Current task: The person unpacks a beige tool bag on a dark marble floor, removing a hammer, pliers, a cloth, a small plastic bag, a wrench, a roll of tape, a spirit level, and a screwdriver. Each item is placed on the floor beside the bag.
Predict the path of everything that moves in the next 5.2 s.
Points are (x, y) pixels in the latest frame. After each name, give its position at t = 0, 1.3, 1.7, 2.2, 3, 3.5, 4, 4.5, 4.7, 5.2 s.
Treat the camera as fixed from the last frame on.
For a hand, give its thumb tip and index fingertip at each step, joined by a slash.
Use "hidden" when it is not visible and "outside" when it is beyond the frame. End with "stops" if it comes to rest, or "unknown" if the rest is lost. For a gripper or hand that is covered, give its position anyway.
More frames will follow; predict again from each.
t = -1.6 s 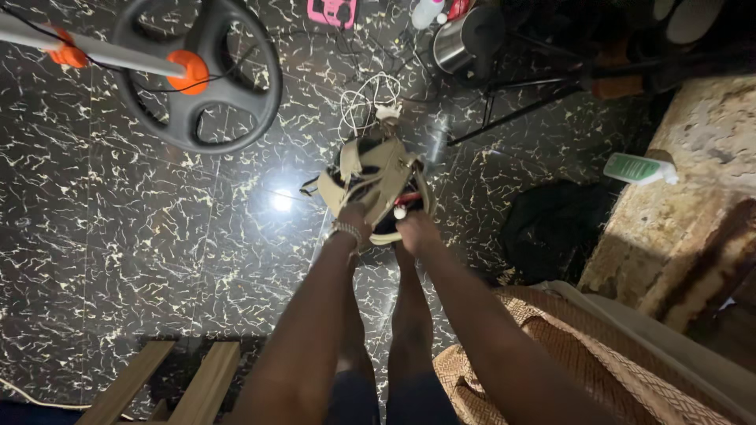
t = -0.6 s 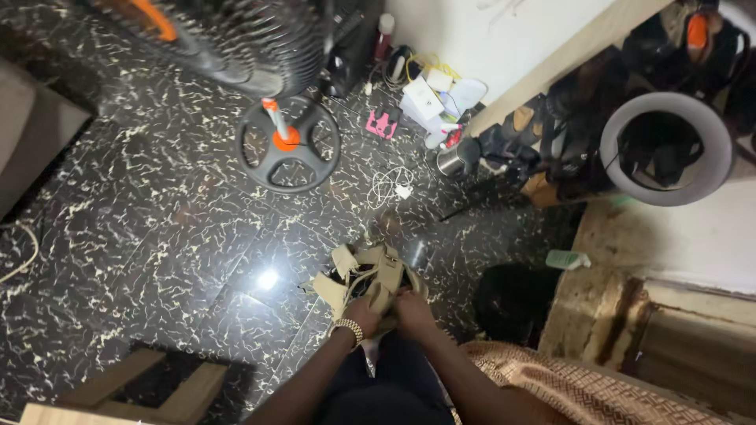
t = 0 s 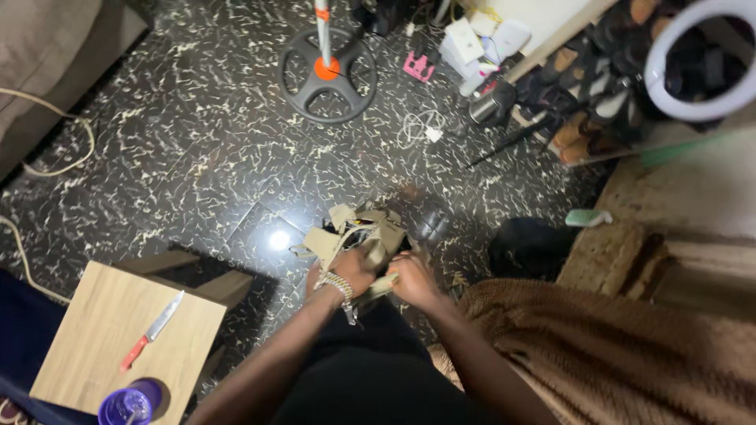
beige tool bag: (364, 250) (272, 397) (290, 326) (295, 241) (298, 224) (296, 229) (296, 229) (296, 229) (296, 229) (301, 239)
left hand: (370, 269)/(371, 243) outside/(266, 402) (282, 355)/(285, 334) (288, 260)/(290, 243) (290, 232)/(288, 220) (292, 250)/(270, 240) (330, 283)/(320, 272) (315, 281)/(315, 278) (310, 262)/(306, 263) (298, 249)/(297, 243)
right hand: (395, 280)/(390, 279) outside (311, 370)/(306, 364) (318, 266)/(315, 265) (324, 247)/(317, 244) (324, 255)/(315, 247) (323, 256)/(310, 247) (315, 264)/(311, 252) (322, 261)/(317, 252) (318, 266)/(327, 263)

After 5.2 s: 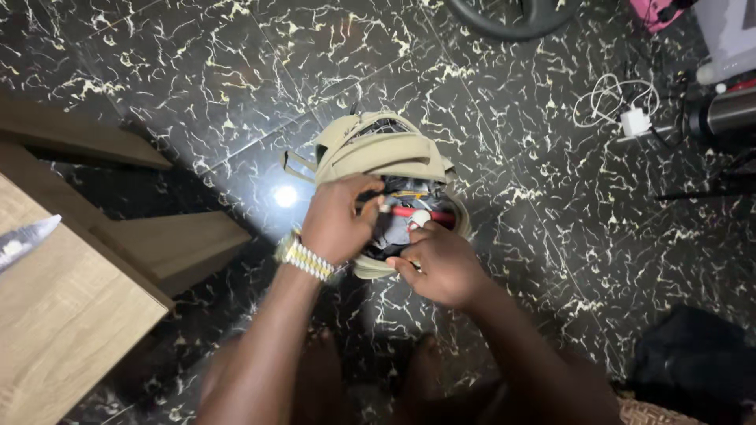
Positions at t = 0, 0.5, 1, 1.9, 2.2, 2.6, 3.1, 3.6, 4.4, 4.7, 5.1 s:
beige tool bag: (385, 183) (384, 189) (382, 198) (415, 221) (415, 221) (449, 216) (459, 215) (471, 217) (421, 194) (424, 194) (436, 190)
red and white screwdriver: (419, 220) (419, 220) (410, 243) (424, 226) (427, 239) (436, 258) (445, 262) (450, 253) (426, 242) (499, 245) (558, 184)
left hand: (375, 202)/(378, 187) (393, 212)/(402, 193) (395, 251)/(390, 250) (417, 226)/(406, 226) (399, 191)/(397, 121) (448, 177)/(458, 146) (471, 163)/(472, 140) (470, 181)/(482, 153) (404, 281)/(403, 282) (425, 260)/(394, 254) (483, 194)/(506, 139)
right hand: (391, 265)/(410, 270) (396, 269)/(422, 276) (424, 238)/(419, 236) (422, 237)/(423, 209) (421, 252)/(430, 229) (428, 268)/(447, 253) (439, 270)/(460, 256) (456, 262)/(452, 244) (426, 259)/(430, 249) (510, 251)/(504, 240) (556, 237)/(539, 190)

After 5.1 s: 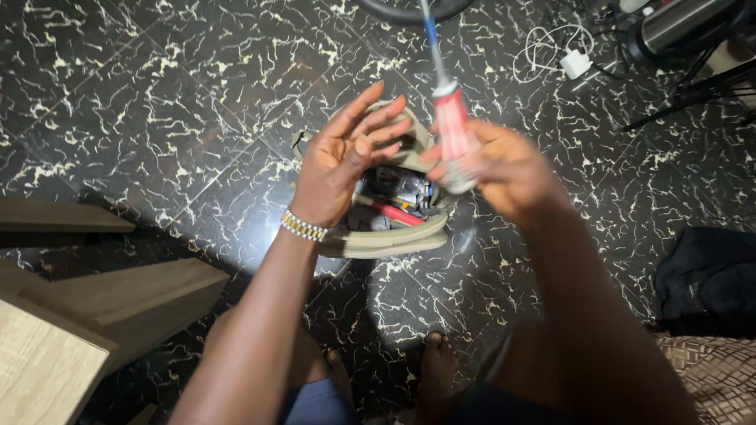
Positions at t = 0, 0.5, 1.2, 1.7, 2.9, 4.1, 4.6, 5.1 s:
beige tool bag: (384, 189) (384, 189) (384, 189) (384, 189) (383, 178) (375, 178) (378, 177) (387, 215)
red and white screwdriver: (449, 116) (494, 100) (485, 208) (475, 208) stops
claw hammer with red and cream handle: (390, 211) (390, 211) (390, 211) (390, 211) (366, 215) (355, 215) (344, 211) (361, 163)
left hand: (373, 147)/(385, 94) (464, 208)/(464, 182) (463, 269)/(468, 221) (461, 258)/(464, 218) (334, 159)/(336, 182) (310, 149)/(308, 176) (296, 128)/(305, 159) (334, 117)/(358, 108)
right hand: (466, 162)/(439, 129) (486, 112)/(481, 103) (474, 211)/(491, 216) (468, 218)/(484, 217) (400, 223)/(397, 218) (390, 227)/(387, 211) (388, 222)/(385, 207) (410, 191)/(399, 144)

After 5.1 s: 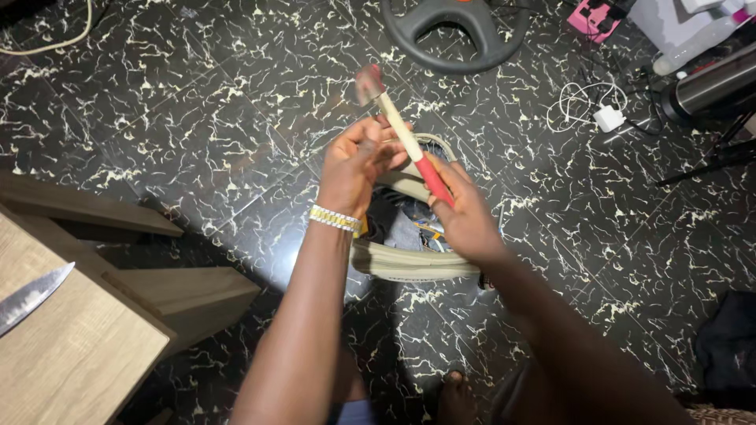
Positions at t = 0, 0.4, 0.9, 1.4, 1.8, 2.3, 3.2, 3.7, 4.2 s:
beige tool bag: (408, 222) (408, 222) (408, 222) (408, 222) (408, 222) (408, 222) (417, 186) (415, 183) (404, 192)
claw hammer with red and cream handle: (404, 136) (400, 142) (393, 131) (402, 142) (425, 152) (540, 128) (507, 239) (505, 238) (496, 243)
left hand: (372, 127)/(392, 123) (393, 131)/(400, 119) (370, 120)/(397, 100) (377, 122)/(410, 107) (414, 134)/(424, 122) (483, 239)/(486, 204) (459, 249)/(471, 235) (458, 257)/(474, 238) (470, 248)/(465, 244)
right hand: (431, 197)/(424, 155) (408, 214)/(409, 183) (423, 187)/(431, 163) (426, 214)/(418, 189) (439, 204)/(414, 194) (513, 150)/(519, 142) (503, 244)/(504, 244) (502, 244)/(499, 246) (489, 252)/(491, 255)

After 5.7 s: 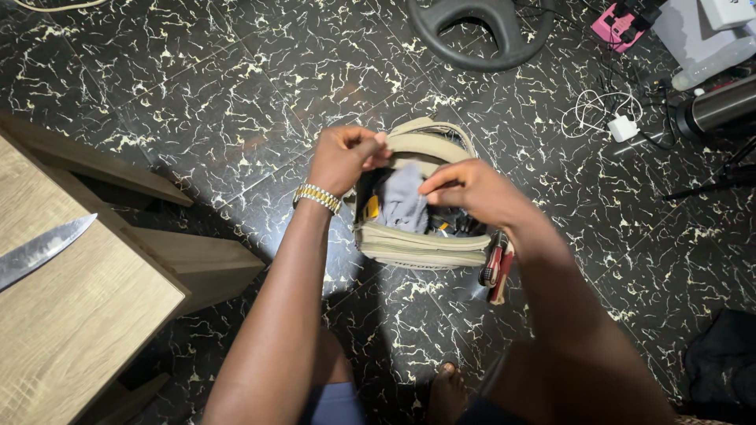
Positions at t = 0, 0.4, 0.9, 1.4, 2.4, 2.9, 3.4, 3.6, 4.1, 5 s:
beige tool bag: (419, 198) (417, 194) (411, 191) (410, 190) (430, 248) stops
grey cloth: (404, 198) (402, 208) (399, 221) (431, 182) (458, 170) (467, 160) (457, 167) (456, 153) (451, 131) (441, 152)
left hand: (380, 139)/(383, 147) (401, 157)/(398, 169) (383, 274)/(375, 273) (383, 273)/(376, 272) (421, 170)/(420, 159) (348, 143)/(354, 135) (370, 150)/(366, 153) (355, 106)/(363, 112) (436, 156)/(450, 157) (361, 96)/(390, 100)
right hand: (438, 201)/(427, 195) (429, 216)/(430, 213) (420, 207)/(412, 207) (457, 178)/(439, 137) (530, 124)/(510, 132) (619, 105)/(587, 100) (598, 115)/(589, 104) (600, 118)/(600, 118) (448, 175)/(444, 154) (539, 124)/(552, 117)

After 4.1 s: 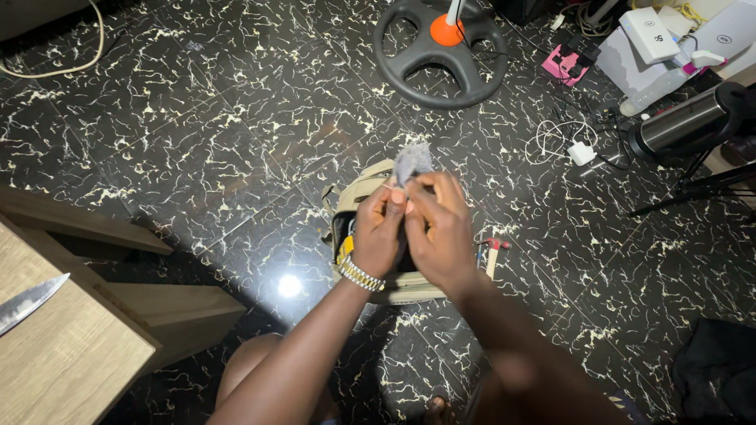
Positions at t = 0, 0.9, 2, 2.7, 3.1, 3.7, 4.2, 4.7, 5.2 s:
beige tool bag: (390, 236) (390, 236) (390, 236) (390, 236) (390, 236) (390, 236) (390, 236) (390, 236) (354, 236)
grey cloth: (412, 168) (405, 187) (399, 190) (395, 192) (396, 190) (388, 184) (333, 206) (294, 283) (258, 300)
left hand: (401, 190)/(415, 190) (331, 146)/(356, 147) (384, 204)/(371, 163) (342, 148)/(356, 156) (359, 182)/(334, 142) (358, 194)/(341, 180) (290, 187)/(275, 168) (289, 189)/(274, 186) (341, 231)/(321, 225)
right hand: (412, 204)/(406, 187) (477, 153)/(487, 147) (432, 196)/(428, 145) (453, 147)/(448, 134) (441, 174)/(445, 142) (431, 186)/(434, 161) (375, 208)/(378, 189) (302, 302)/(309, 287) (353, 307)/(346, 308)

